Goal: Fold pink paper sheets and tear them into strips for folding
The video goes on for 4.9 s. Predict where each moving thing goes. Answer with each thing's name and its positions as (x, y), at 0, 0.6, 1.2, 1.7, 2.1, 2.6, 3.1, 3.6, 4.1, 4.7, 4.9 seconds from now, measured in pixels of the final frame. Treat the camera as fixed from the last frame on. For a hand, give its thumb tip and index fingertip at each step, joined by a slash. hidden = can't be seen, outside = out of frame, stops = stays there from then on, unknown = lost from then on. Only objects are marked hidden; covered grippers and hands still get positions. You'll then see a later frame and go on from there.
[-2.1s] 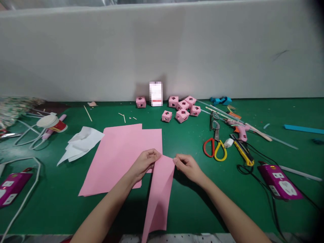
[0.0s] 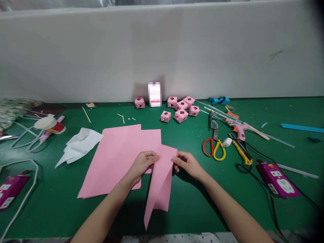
folded pink paper sheet: (161, 180) (160, 177) (159, 176) (160, 176) (159, 175) (160, 175) (159, 176) (162, 170) (160, 172) (165, 167) (168, 166)
left hand: (161, 156)/(159, 160) (162, 158)/(160, 162) (162, 158)/(160, 161) (162, 159)/(158, 163) (161, 158)/(160, 159) (161, 158)/(158, 160) (161, 155)/(155, 162) (161, 156)/(156, 160) (162, 156)/(152, 161) (162, 156)/(159, 156) (166, 162)/(165, 158)
right hand: (172, 159)/(174, 163) (173, 157)/(175, 162) (171, 161)/(172, 164) (170, 161)/(172, 164) (170, 161)/(171, 163) (169, 163)/(171, 165) (169, 162)/(172, 165) (171, 161)/(171, 163) (169, 164)/(170, 166) (166, 162)/(168, 161) (171, 160)/(170, 153)

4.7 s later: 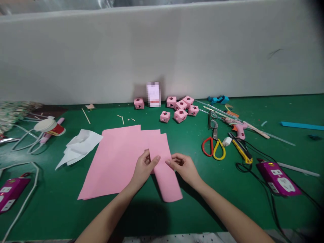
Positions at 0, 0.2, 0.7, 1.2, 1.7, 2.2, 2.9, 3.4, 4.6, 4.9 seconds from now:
folded pink paper sheet: (165, 167) (168, 166) (166, 164) (166, 167) (167, 165) (169, 164) (168, 162) (156, 152) (152, 150) (150, 151)
left hand: (162, 156)/(159, 156) (166, 162)/(165, 158) (165, 160)/(163, 158) (165, 161)/(164, 156) (168, 165)/(168, 157) (168, 164)/(166, 166) (172, 170)/(173, 171) (164, 159)/(166, 162) (167, 162)/(165, 159) (169, 165)/(167, 160)
right hand: (166, 162)/(167, 162) (170, 160)/(170, 153) (170, 160)/(169, 154) (172, 160)/(169, 154) (173, 157)/(170, 152) (175, 154)/(172, 149) (173, 155)/(172, 149) (173, 158)/(171, 150) stops

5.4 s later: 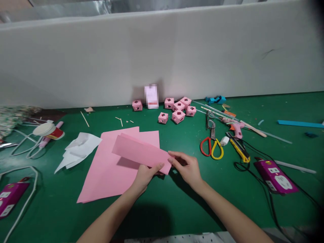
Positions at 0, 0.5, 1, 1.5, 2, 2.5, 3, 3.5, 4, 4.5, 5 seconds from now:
folded pink paper sheet: (143, 153) (151, 154) (150, 154) (149, 154) (149, 153) (158, 147) (168, 150) (174, 159) (175, 164) (175, 151) (174, 174)
left hand: (164, 163)/(162, 158) (163, 166)/(164, 161) (162, 167)/(164, 166) (162, 166)/(164, 161) (166, 168)/(164, 159) (169, 169)/(166, 170) (158, 158)/(155, 163) (170, 195)/(166, 181) (175, 214)/(170, 188) (177, 215)/(169, 187) (179, 216)/(170, 186)
right hand: (170, 159)/(167, 153) (170, 169)/(168, 159) (171, 168)/(169, 160) (172, 166)/(170, 162) (170, 159)/(167, 161) (173, 155)/(173, 162) (174, 152)/(175, 162) (167, 184)/(161, 170) (159, 198)/(161, 176) (156, 169)/(166, 153) (159, 153)/(169, 141)

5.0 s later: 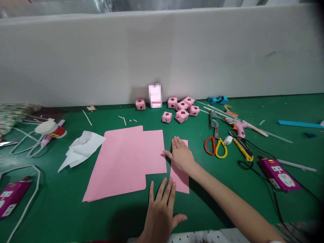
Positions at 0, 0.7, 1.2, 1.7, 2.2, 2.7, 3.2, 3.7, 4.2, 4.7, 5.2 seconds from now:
folded pink paper sheet: (180, 173) (179, 167) (181, 166) (181, 167) (174, 164) (174, 168) (177, 169) (173, 167) (174, 168) (176, 141) (171, 152)
left hand: (186, 214)/(177, 184) (172, 151)/(175, 141) (177, 183)/(176, 163) (181, 224)/(176, 190) (176, 175)/(171, 158) (178, 173)/(175, 152) (177, 173)/(174, 153) (177, 170)/(173, 152) (177, 168)/(173, 153) (167, 157)/(168, 147) (165, 158)/(171, 156)
right hand: (164, 151)/(173, 140) (180, 146)/(174, 141) (179, 145)/(174, 140) (179, 146)/(173, 141) (181, 147)/(180, 139) (175, 155)/(177, 148) (179, 158)/(183, 153) (177, 165)/(179, 155) (179, 162)/(180, 158) (186, 146)/(182, 145) (176, 157)/(173, 156)

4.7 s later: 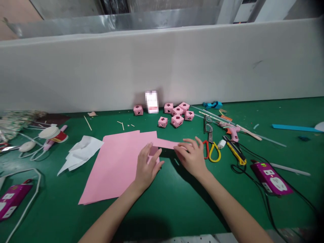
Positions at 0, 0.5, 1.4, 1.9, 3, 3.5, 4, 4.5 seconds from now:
folded pink paper sheet: (168, 144) (163, 155) (164, 150) (162, 155) (161, 157) (157, 156) (160, 158) (159, 156)
left hand: (160, 160)/(161, 151) (158, 162)/(164, 159) (151, 155)/(157, 152) (157, 160)/(162, 159) (158, 163)/(163, 161) (156, 160)/(160, 158) (157, 163)/(161, 160) (154, 161)/(156, 163)
right hand: (178, 149)/(174, 149) (168, 161)/(166, 159) (175, 152)/(174, 153) (166, 159)/(165, 160) (166, 162)/(164, 161) (176, 152)/(175, 147) (167, 160)/(164, 160) (172, 156)/(169, 157)

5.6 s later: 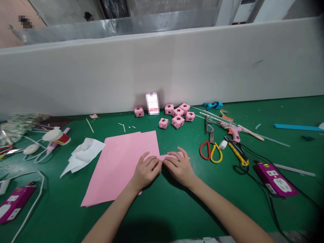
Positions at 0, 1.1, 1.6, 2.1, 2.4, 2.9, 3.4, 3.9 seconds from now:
folded pink paper sheet: (163, 157) (164, 153) (165, 160) (163, 154) (161, 151) (161, 158) stops
left hand: (159, 165)/(162, 164) (157, 159)/(157, 154) (160, 164)/(163, 163) (151, 157)/(154, 155) (147, 153)/(149, 151) (157, 163)/(162, 160) stops
right hand: (166, 163)/(163, 163) (175, 154)/(170, 155) (166, 164)/(163, 163) (174, 156)/(172, 157) (179, 150)/(177, 152) (168, 162)/(165, 162) (166, 164)/(163, 162) (170, 159)/(169, 159)

